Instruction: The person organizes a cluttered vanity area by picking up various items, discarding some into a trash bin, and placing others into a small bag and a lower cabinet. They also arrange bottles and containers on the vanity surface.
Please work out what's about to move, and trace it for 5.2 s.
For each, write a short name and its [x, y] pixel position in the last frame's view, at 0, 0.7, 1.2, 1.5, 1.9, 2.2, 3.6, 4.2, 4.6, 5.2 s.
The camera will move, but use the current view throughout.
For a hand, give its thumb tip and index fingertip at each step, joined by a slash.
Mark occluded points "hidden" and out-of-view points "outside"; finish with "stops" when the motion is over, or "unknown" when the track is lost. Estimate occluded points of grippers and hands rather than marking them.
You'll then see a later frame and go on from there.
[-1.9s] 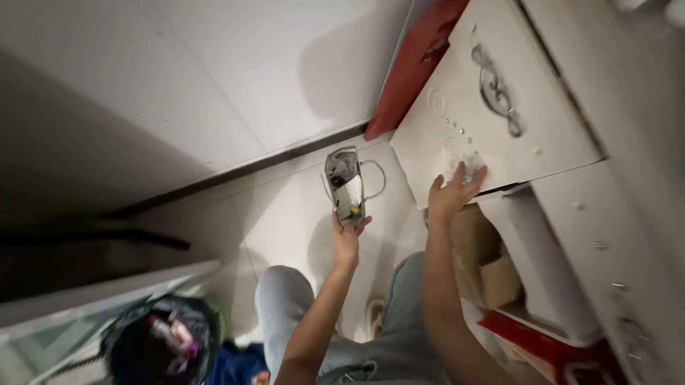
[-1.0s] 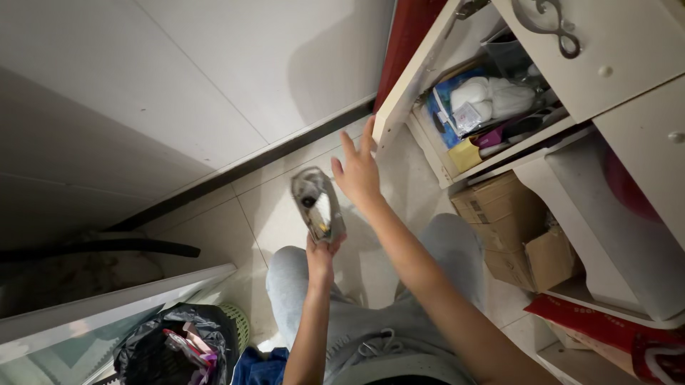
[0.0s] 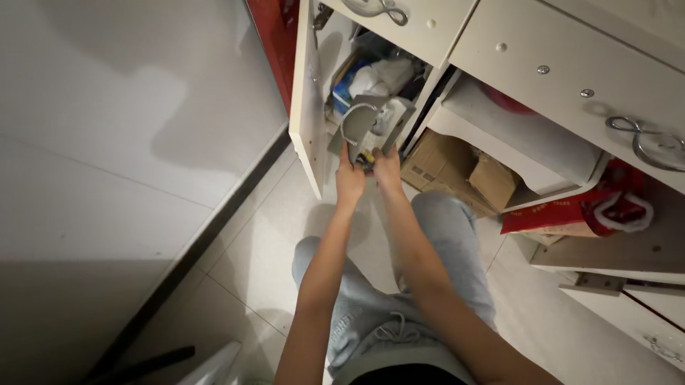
small gray bag with handles: [371, 128] [345, 62] [349, 66] stops
clear plastic bottle with white cap: hidden hidden hidden hidden hidden hidden outside outside outside [434, 211]
left hand: [354, 165]/[343, 141] [353, 91]/[349, 81] [357, 118]/[348, 105] [401, 139]/[381, 113] [543, 214]/[541, 162] [634, 299]/[655, 244] outside outside outside [391, 213]/[352, 189]
right hand: [375, 148]/[383, 135] [353, 72]/[377, 57] [363, 102]/[374, 89] [404, 130]/[420, 114] [594, 211]/[673, 242] [630, 276]/outside outside outside outside [435, 209]/[454, 196]

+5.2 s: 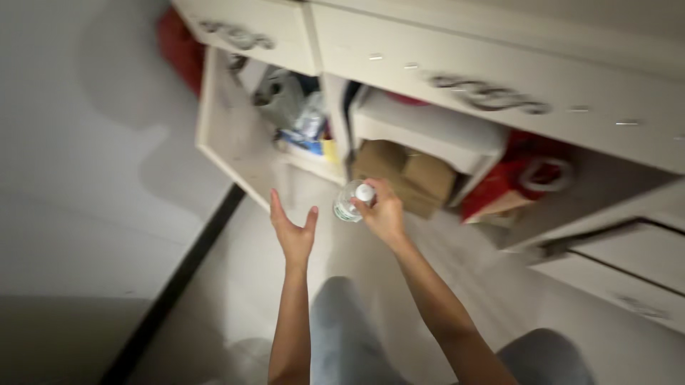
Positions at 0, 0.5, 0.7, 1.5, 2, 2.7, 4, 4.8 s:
clear plastic bottle with white cap: [353, 201] [302, 172] [304, 149] [313, 119] [315, 128] [305, 113] stops
plastic pack of white pads: [311, 113] [311, 113] [311, 113] [313, 120] [313, 119] [306, 120] [301, 106] [294, 96]
left hand: [315, 210]/[273, 193] [301, 176]/[268, 162] [300, 161]/[273, 148] [333, 139]/[320, 132] [311, 132]/[312, 130] [300, 144]/[297, 141] [308, 136]/[299, 125] [283, 193]/[255, 198]
right hand: [354, 200]/[367, 184] [309, 187]/[320, 176] [311, 168]/[321, 159] [318, 151]/[332, 143] [320, 157]/[335, 148] [308, 118]/[317, 107] [309, 126]/[316, 107] [292, 166]/[295, 152]

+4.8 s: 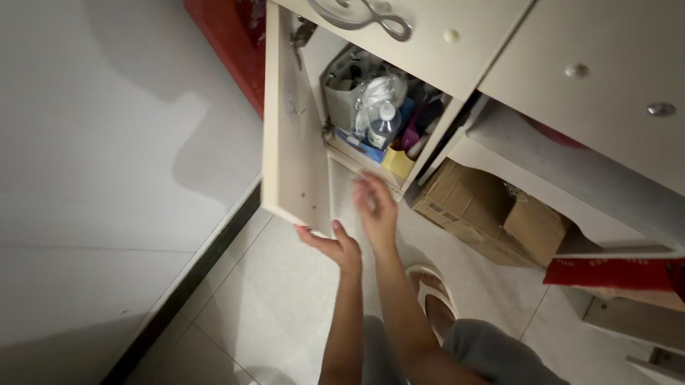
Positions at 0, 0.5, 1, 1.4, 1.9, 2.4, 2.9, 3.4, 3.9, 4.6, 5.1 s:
cream cabinet door: [295, 128] [354, 115] [359, 111] [367, 136] stops
left hand: [335, 222]/[298, 224] [411, 189]/[396, 170] [413, 175]/[405, 155] [391, 176]/[380, 154] unknown
right hand: [356, 195]/[363, 176] [414, 167]/[420, 160] [429, 141]/[431, 137] [427, 149]/[449, 139] outside unknown

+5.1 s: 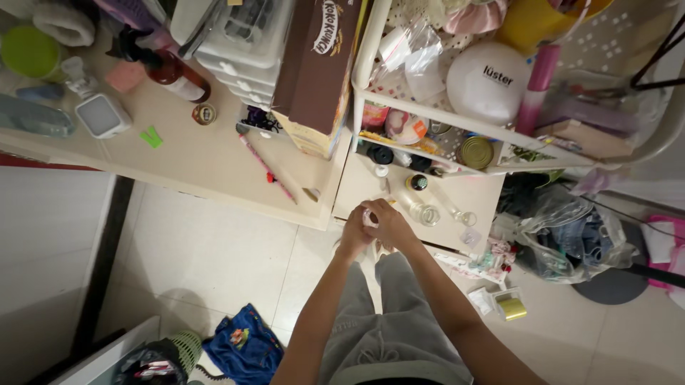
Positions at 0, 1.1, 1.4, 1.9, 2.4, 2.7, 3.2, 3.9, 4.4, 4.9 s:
pink bottle with brown cap: [370, 218] [314, 259] [182, 314] outside outside outside outside outside outside outside
small clear bottle with white top: [382, 173] [360, 227] [225, 261] [32, 278] outside outside outside outside outside outside
left hand: [377, 226]/[368, 203] [332, 253]/[302, 248] [202, 300]/[171, 304] outside outside outside outside outside outside outside
right hand: [369, 228]/[367, 205] [357, 231]/[366, 212] [230, 268]/[226, 243] [27, 276]/[26, 257] outside outside outside outside outside outside

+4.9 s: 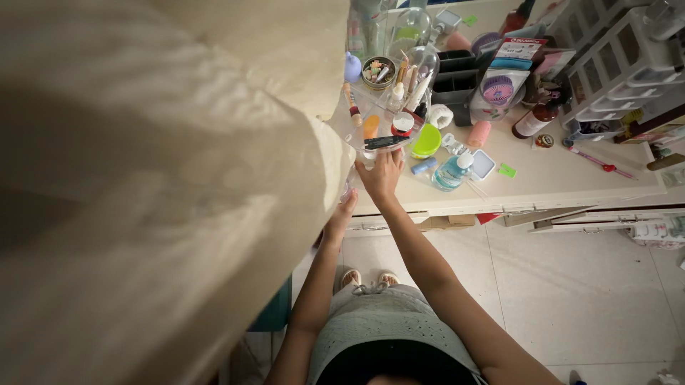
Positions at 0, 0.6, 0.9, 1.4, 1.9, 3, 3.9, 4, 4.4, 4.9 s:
pink bottle with brown cap: [347, 192] [350, 181] [348, 183] [358, 190] [391, 172] [405, 181] [376, 164] [370, 160] [360, 149] [362, 143]
clear rotating cosmetics organizer: [385, 107] [385, 107] [385, 107] [385, 107] [377, 114] stops
left hand: [356, 192]/[338, 177] [358, 182]/[341, 166] [357, 186]/[340, 170] [364, 206]/[346, 188] [378, 201]/[341, 164] [379, 209]/[361, 173] [365, 189]/[343, 167] [364, 189]/[342, 167] [351, 196]/[327, 171] [373, 192]/[347, 163]
right hand: [357, 161]/[378, 142] [353, 160]/[371, 138] [370, 167]/[381, 154] [349, 211]/[358, 189] [370, 196]/[387, 180] [386, 197]/[405, 183] [358, 187]/[379, 165] [355, 177]/[374, 157] [354, 169]/[368, 148] [356, 176]/[368, 153]

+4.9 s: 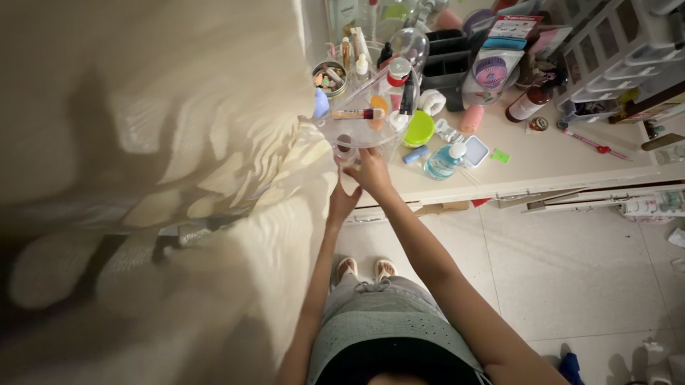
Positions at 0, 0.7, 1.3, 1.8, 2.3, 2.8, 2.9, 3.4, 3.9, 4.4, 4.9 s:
pink bottle with brown cap: [345, 148] [385, 143] [385, 143] [385, 143] [385, 143] [385, 143] [385, 143] [385, 143] hidden hidden hidden
blue liquid bottle with white cap: [445, 160] [440, 159] [408, 148] [403, 140] [418, 161] [408, 178] [408, 180] [407, 182] [406, 183] [400, 185] [381, 179]
left hand: [364, 185]/[336, 156] [388, 179]/[380, 159] [383, 181]/[375, 155] [383, 183]/[371, 157] [379, 185]/[379, 176] [351, 179]/[332, 159] [356, 183]/[337, 162] [365, 189]/[361, 172] [344, 177]/[328, 153] [367, 191]/[359, 165] [342, 189]/[335, 168]
right hand: [346, 169]/[358, 144] [432, 162]/[453, 147] [399, 152]/[416, 141] [395, 144]/[411, 133] [410, 163]/[429, 147] [400, 178]/[418, 161] [400, 180]/[418, 163] [398, 183]/[416, 166] [397, 185]/[414, 168] [392, 189]/[409, 170] [380, 189]/[392, 168]

